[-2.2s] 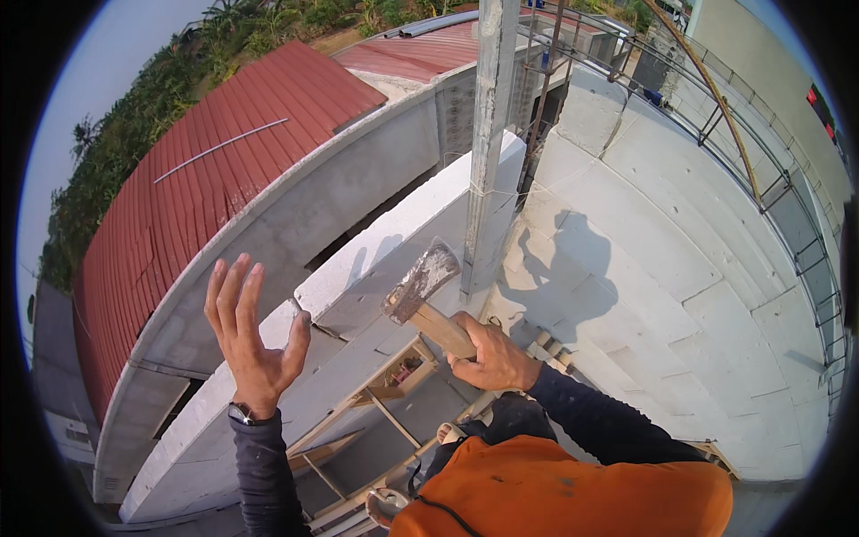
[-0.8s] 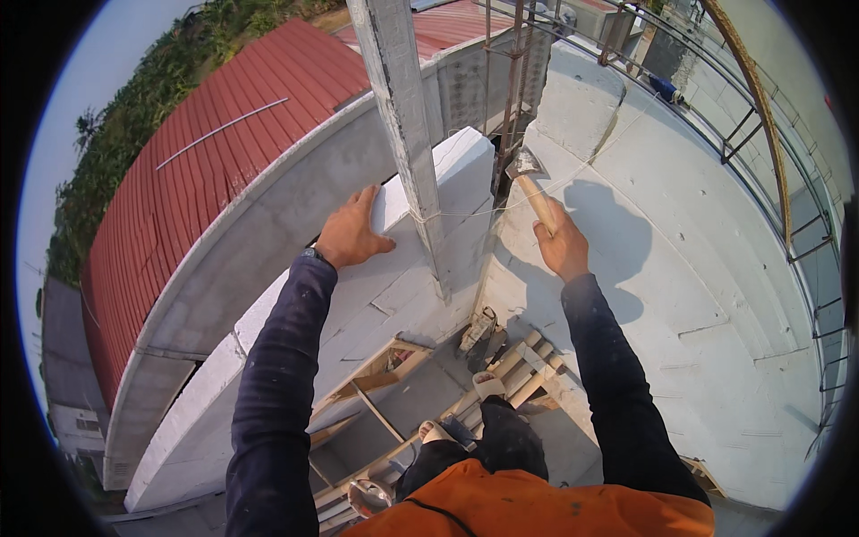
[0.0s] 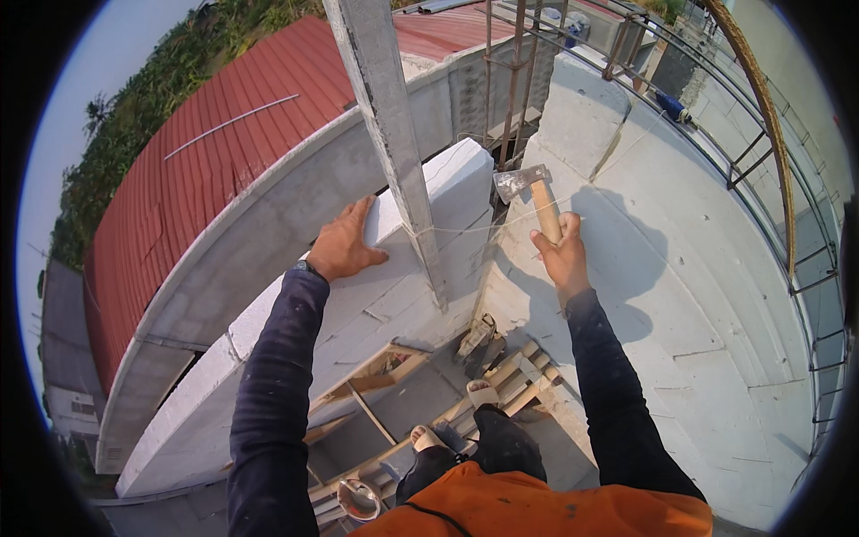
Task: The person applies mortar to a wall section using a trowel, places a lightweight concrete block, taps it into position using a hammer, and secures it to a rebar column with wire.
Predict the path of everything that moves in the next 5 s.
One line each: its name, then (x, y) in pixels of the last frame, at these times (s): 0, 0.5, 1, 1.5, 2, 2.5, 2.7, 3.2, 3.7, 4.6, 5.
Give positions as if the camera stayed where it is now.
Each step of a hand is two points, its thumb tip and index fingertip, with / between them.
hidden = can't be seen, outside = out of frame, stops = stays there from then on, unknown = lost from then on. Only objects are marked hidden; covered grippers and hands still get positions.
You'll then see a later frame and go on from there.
wooden-handled hatchet hammer: (541, 201) (521, 181) (514, 178) (505, 175) (568, 279) (425, 369) (314, 351) (301, 326) (299, 327) (345, 285) (342, 237)
left hand: (384, 257)/(367, 195) (384, 258)/(367, 195) (383, 259)/(367, 197) (378, 260)/(360, 200) (378, 265)/(361, 210) (249, 320)/(251, 311) (251, 319)/(250, 316) (253, 316)/(253, 312) (251, 315)/(253, 309) (295, 341)/(273, 279) (291, 336)/(276, 280)
right hand: (540, 231)/(552, 221) (527, 209)/(538, 192) (515, 209)/(529, 198) (516, 208)/(523, 196) (565, 299)/(576, 297) (432, 413)/(439, 393) (336, 403)/(355, 365) (322, 362)/(332, 323) (324, 362)/(331, 326) (362, 320)/(381, 279) (356, 298)/(385, 278)

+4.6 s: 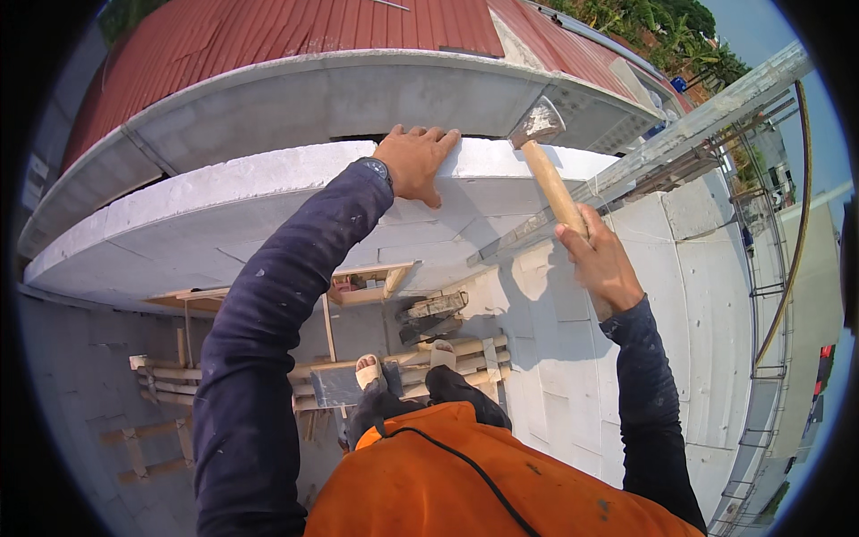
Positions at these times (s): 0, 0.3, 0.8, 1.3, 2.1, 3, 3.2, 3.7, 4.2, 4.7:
wooden-handled hatchet hammer: (554, 188) (604, 161) (627, 141) (523, 191) (600, 177) (593, 183) (522, 205) (553, 132) (530, 141) (492, 174)
left hand: (430, 199)/(449, 133) (424, 192)/(452, 136) (419, 193)/(446, 136) (395, 164)/(387, 136) (390, 161)/(381, 155) stops
right hand: (567, 221)/(577, 203) (593, 204)/(595, 206) (597, 188)/(596, 181) (532, 234)/(543, 225) (582, 201)/(569, 200) (578, 206)/(566, 211) (526, 231)/(521, 231) (538, 204)/(549, 181) (510, 208)/(521, 186) (510, 223)/(519, 208)

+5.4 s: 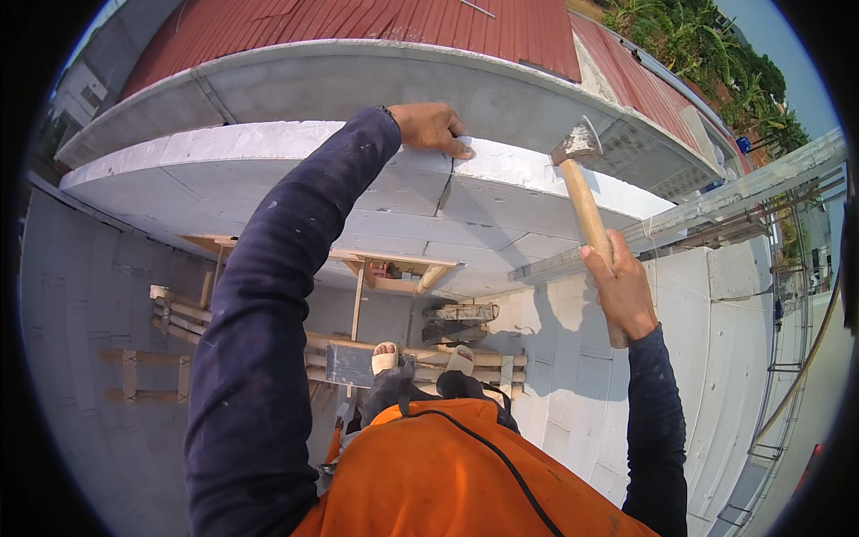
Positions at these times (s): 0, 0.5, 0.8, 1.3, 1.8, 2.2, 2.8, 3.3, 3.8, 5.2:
wooden-handled hatchet hammer: (584, 208) (538, 202) (537, 203) (473, 295) (482, 240) (506, 208) (572, 203) (383, 134) (374, 134) (358, 139)
left hand: (471, 151)/(458, 141) (471, 160)/(459, 152) (472, 158)/(461, 151) (469, 158)/(459, 150) (463, 150)/(453, 135) (382, 93)/(378, 81) (227, 227)/(222, 213) (276, 379)/(272, 372) (281, 374)/(278, 365) (674, 187)/(672, 180)
right hand: (589, 249)/(601, 240) (548, 248)/(563, 235) (547, 253)/(561, 245) (501, 310)/(508, 287) (509, 262)/(516, 239) (520, 248)/(512, 251) (587, 209)/(560, 229) (393, 151)/(407, 129) (379, 154)/(393, 122) (701, 210)/(708, 202)

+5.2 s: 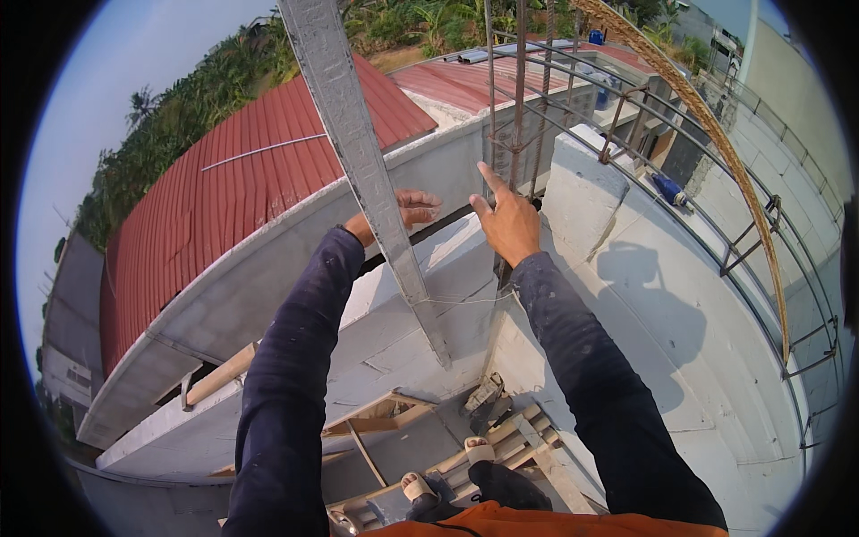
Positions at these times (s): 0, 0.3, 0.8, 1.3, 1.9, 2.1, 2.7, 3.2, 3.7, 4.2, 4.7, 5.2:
thin white string line: (467, 299) (491, 196) (496, 203) (487, 191) (484, 198) (484, 194) (487, 193) (455, 190) (354, 295) (442, 285) (454, 276) (453, 261)
left hand: (430, 212)/(436, 201) (472, 202)/(482, 182) (485, 197)/(493, 193) (491, 193)/(500, 192) (490, 193)/(497, 194) (488, 189)/(487, 194) (481, 181)/(478, 187) (417, 132)/(416, 141) (249, 237)/(252, 236) (373, 411)/(381, 379) (396, 306)/(389, 289) (396, 297)/(390, 296)
right hand: (479, 199)/(485, 178) (504, 207)/(506, 197) (525, 211)/(522, 203) (497, 177)/(495, 167) (499, 168)/(492, 167) (484, 176)/(492, 166) (498, 197)/(510, 179) (481, 182)/(476, 177) (436, 295)/(425, 312) (482, 306)/(459, 322) (505, 230)/(495, 262) (522, 214)/(506, 242)

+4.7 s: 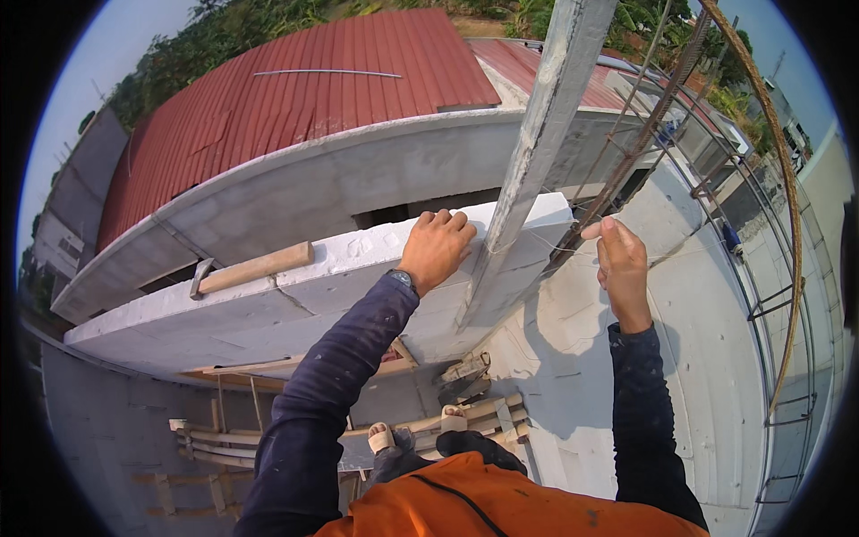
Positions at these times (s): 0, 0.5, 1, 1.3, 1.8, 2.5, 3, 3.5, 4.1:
thin white string line: (540, 242) (543, 228) (546, 225) (554, 224) (562, 188) (544, 187) (560, 183) (579, 185) (581, 209)
left hand: (468, 251)/(468, 233) (474, 243)/(468, 239) (481, 228)/(478, 223) (472, 217)/(467, 213) (478, 196)/(483, 175) (446, 191)/(448, 186) (475, 187)/(472, 188) (486, 191)/(484, 182) (489, 235)/(485, 223)
right hand: (612, 217)/(588, 241) (626, 210)/(600, 228) (620, 218)/(615, 231) (638, 211)/(630, 218) (647, 194)/(647, 199) (634, 205)/(638, 209) (670, 206)/(681, 222) (681, 217)/(683, 211) (670, 250)/(668, 251)

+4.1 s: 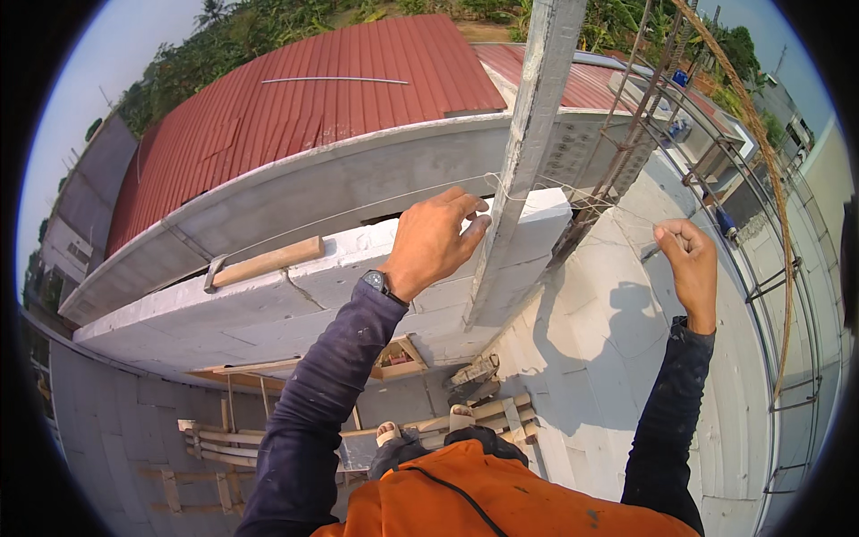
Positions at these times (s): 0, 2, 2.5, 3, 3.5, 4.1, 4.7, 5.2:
thin white string line: (570, 196) (540, 234) (468, 207) (476, 160) (505, 150) (581, 115) (608, 103) (594, 101)
left hand: (484, 223)/(480, 212) (517, 264)/(532, 280) (435, 217)/(445, 238) (407, 160)/(403, 179) (426, 27)/(429, 28) (549, 83)/(559, 80) (572, 100)/(579, 96) (586, 98)/(588, 99)
right hand: (661, 234)/(659, 236) (532, 331)/(524, 283) (435, 320)/(436, 266) (531, 234)/(521, 210) (602, 173)/(588, 163) (604, 135)/(602, 124) (642, 113)/(637, 110) (634, 96)/(615, 90)

